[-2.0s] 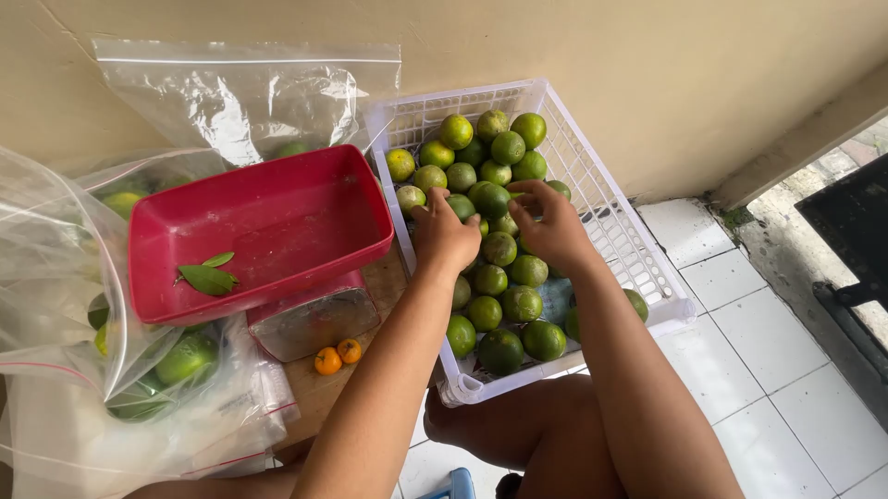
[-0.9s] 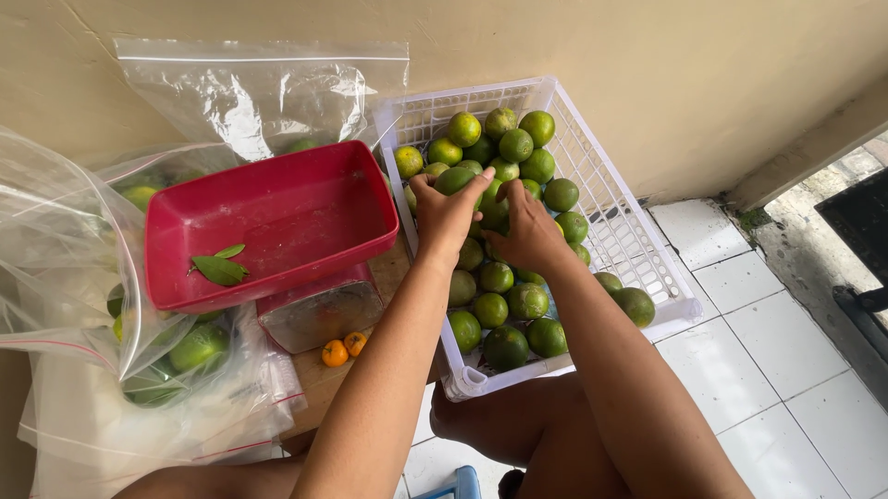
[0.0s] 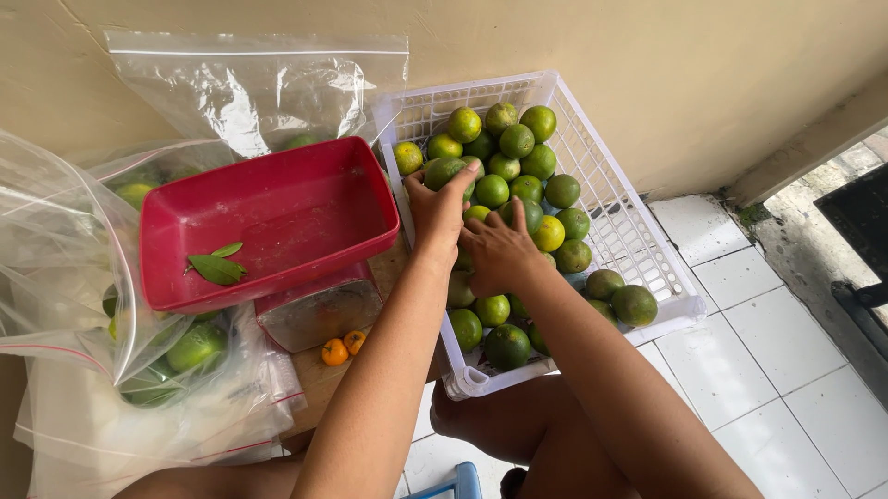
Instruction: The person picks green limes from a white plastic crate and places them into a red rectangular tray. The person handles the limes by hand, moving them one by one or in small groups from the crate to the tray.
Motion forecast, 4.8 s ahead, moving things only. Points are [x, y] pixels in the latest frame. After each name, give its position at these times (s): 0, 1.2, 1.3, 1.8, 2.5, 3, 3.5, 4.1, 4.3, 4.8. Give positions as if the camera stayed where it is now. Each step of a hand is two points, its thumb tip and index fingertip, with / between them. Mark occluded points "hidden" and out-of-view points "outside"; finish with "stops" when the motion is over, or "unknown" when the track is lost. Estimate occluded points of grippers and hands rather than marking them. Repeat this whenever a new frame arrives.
large dark green lime: [445, 175] [461, 172] [461, 172] [462, 176] [490, 177] [500, 179] [509, 175] [521, 136] [439, 136] [242, 197]
olive green lime: hidden [542, 185] [543, 185] [525, 211] hidden hidden hidden hidden hidden hidden
left hand: [476, 159]/[435, 171] [494, 183]/[454, 154] [491, 191]/[454, 153] [486, 203]/[453, 158] [481, 154]/[486, 150] [477, 162]/[492, 136] [521, 192]/[499, 145] [470, 177]/[494, 131] [335, 169]/[356, 141] [151, 215]/[162, 172]
right hand: [475, 277]/[458, 238] [516, 204]/[538, 161] [513, 204]/[536, 161] [542, 177]/[531, 192] [495, 184]/[496, 160] [527, 170]/[513, 150] [538, 157]/[521, 143] [486, 158]/[541, 86] [401, 180]/[436, 95] [219, 243]/[202, 175]

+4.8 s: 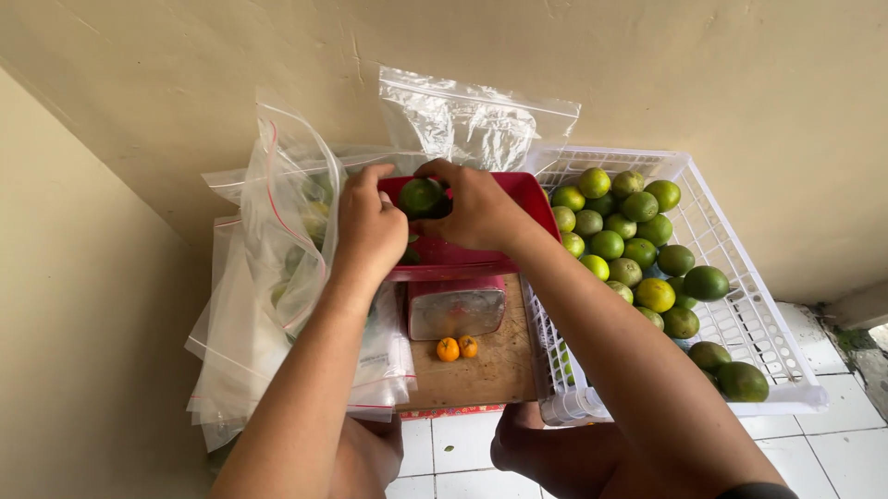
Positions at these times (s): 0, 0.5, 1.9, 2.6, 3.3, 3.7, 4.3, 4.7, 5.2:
mottled yellow-green lime: hidden hidden hidden hidden hidden hidden [592, 252] [611, 230] [603, 225]
light green lime: hidden hidden hidden hidden hidden hidden [626, 248] [651, 236] [657, 247]
left hand: [378, 196]/[390, 168] [368, 215]/[385, 174] [400, 226]/[419, 193] [484, 222]/[516, 187] [578, 300]/[579, 291] [582, 291]/[580, 260] [604, 259]/[592, 243] [602, 209]/[616, 210] [641, 222]/[615, 214]
right hand: [416, 228]/[415, 176] [401, 229]/[397, 182] [432, 236]/[421, 181] [565, 190]/[576, 160] [620, 314]/[607, 280] [612, 295]/[589, 249] [611, 258]/[625, 229] [660, 233]/[645, 212] [684, 220]/[648, 224]

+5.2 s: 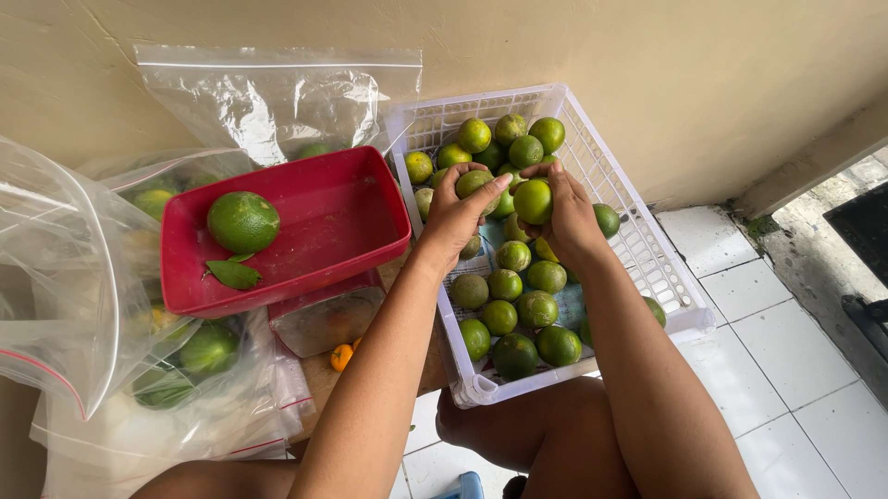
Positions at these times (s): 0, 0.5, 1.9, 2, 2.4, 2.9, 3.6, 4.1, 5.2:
mottled yellow-green lime: [476, 187] [478, 185] [479, 189] [479, 190] [476, 186] [484, 189] [509, 182] [475, 138] [258, 265]
light green lime: [534, 200] [532, 181] [524, 202] [522, 204] [502, 229] [487, 226] stops
left hand: [510, 177]/[488, 171] [466, 158]/[479, 161] [499, 178]/[486, 166] [498, 176]/[479, 169] [492, 170]/[480, 165] [473, 167]/[484, 155] [496, 174]/[491, 165] [441, 195]/[438, 122] [176, 254]/[229, 216]
right hand: [557, 164]/[524, 174] [524, 180]/[528, 171] [511, 178]/[510, 191] [509, 183]/[513, 190] [496, 236]/[507, 210] [511, 180]/[504, 173] [508, 179]/[510, 157] [468, 135]/[478, 100] [242, 265]/[249, 241]

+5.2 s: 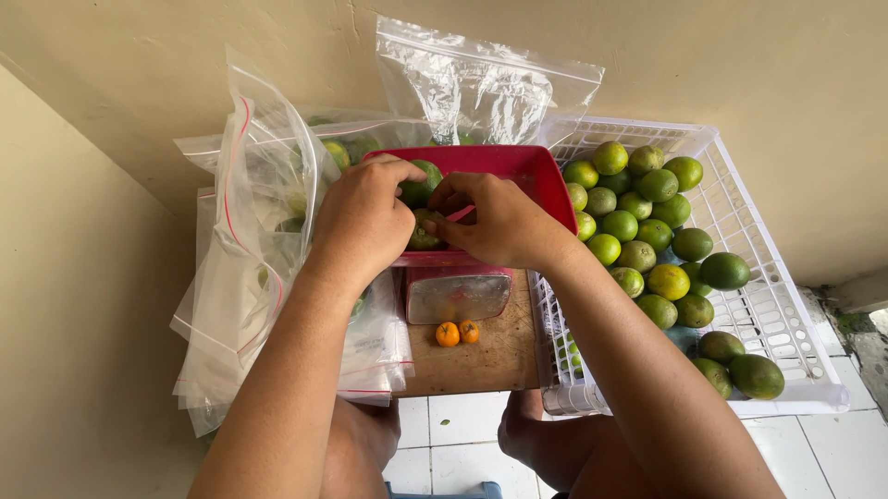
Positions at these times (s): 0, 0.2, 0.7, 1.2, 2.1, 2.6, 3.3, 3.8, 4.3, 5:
yellow-green lime: hidden hidden hidden hidden hidden hidden hidden [606, 199] [629, 189] hidden
green lime: hidden hidden hidden hidden hidden hidden hidden [653, 228] [675, 212] [673, 232]
left hand: [378, 201]/[421, 179] [384, 202]/[423, 182] [388, 201]/[424, 185] [401, 203]/[434, 185] [511, 226]/[560, 216] [592, 289]/[596, 272] [574, 247]/[575, 225] [607, 199]/[592, 182] [613, 158]/[623, 176] [600, 246]/[602, 219]
right hand: [426, 225]/[427, 205] [441, 220]/[439, 204] [445, 222]/[424, 211] [456, 219]/[436, 204] [644, 179]/[631, 163] [628, 250]/[623, 223] [607, 280]/[599, 248] [639, 232]/[654, 213] [709, 191]/[667, 192] [666, 212]/[675, 222]

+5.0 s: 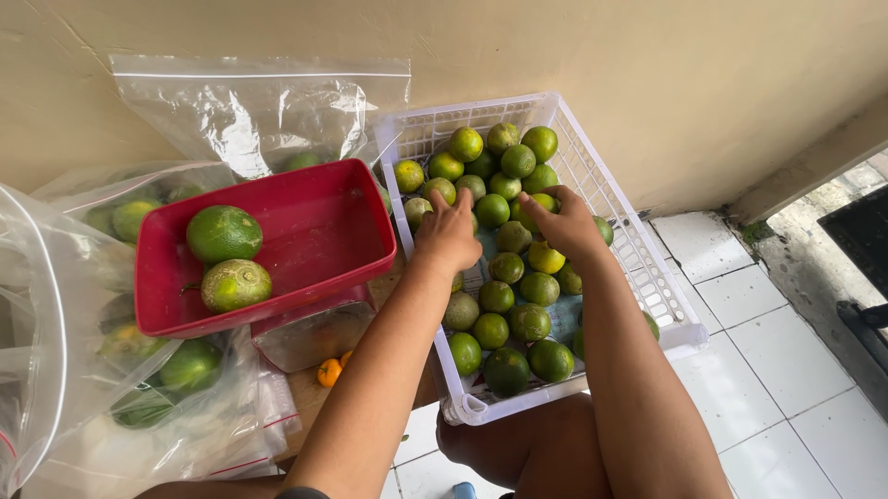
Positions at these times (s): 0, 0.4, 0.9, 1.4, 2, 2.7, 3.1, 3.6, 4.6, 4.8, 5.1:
smooth bright green lime: [491, 211] [491, 211] [491, 211] [491, 211] [482, 218] [513, 191] [516, 194] [512, 180] [514, 198] [516, 199] [522, 200]
yellow-green lime: hidden hidden [473, 214] [447, 190] [454, 187] [467, 185] [472, 190] [468, 186] [468, 182] [469, 192] [472, 205]
left hand: [473, 240]/[467, 212] [470, 247]/[463, 210] [484, 237]/[471, 202] [471, 184]/[436, 184] [454, 173]/[442, 179] [451, 164]/[459, 170] [454, 153]/[474, 174] [481, 162]/[472, 176] [492, 179]/[473, 171] [490, 174]/[481, 179] [468, 166]/[483, 188]
right hand: [520, 193]/[539, 198] [509, 205]/[528, 207] [522, 213]/[523, 205] [488, 244]/[508, 223] [471, 234]/[483, 208] [512, 167]/[511, 169] [541, 159]/[507, 170] [510, 173]/[510, 168] [515, 168]/[510, 180] [520, 167]/[510, 181] [534, 163]/[511, 181]

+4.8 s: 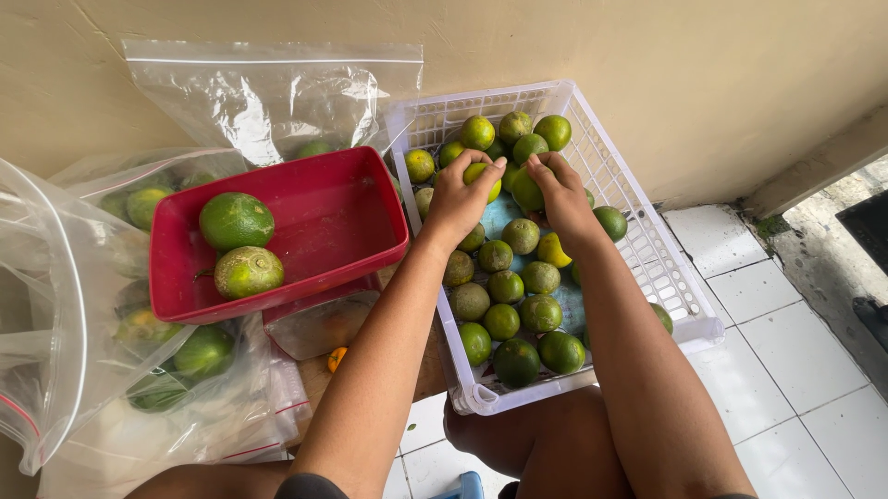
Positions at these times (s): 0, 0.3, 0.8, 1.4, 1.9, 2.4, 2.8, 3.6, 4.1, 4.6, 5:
smooth bright green lime: [530, 187] [536, 188] [533, 191] [538, 191] [535, 163] [367, 157] [301, 204] [282, 207] stops
yellow-green lime: [481, 180] [485, 193] [487, 218] [497, 202] hidden hidden hidden hidden hidden [495, 211] [495, 211]
left hand: [504, 161]/[494, 166] [481, 153]/[497, 176] [516, 210]/[488, 212] [509, 205]/[499, 191] [526, 181]/[517, 149] [298, 184]/[293, 157] [277, 260]/[262, 219] [256, 251]/[230, 214] [267, 251]/[240, 211] [397, 251]/[394, 201] [493, 290]/[504, 266]
right hand: [534, 154]/[524, 169] [549, 150]/[525, 168] [539, 156]/[526, 176] [555, 152]/[523, 172] [534, 151]/[533, 139] [339, 208]/[361, 110] [314, 232]/[293, 178] [303, 233]/[290, 176] [333, 196]/[335, 170] [495, 194]/[499, 186] [513, 252]/[518, 239]

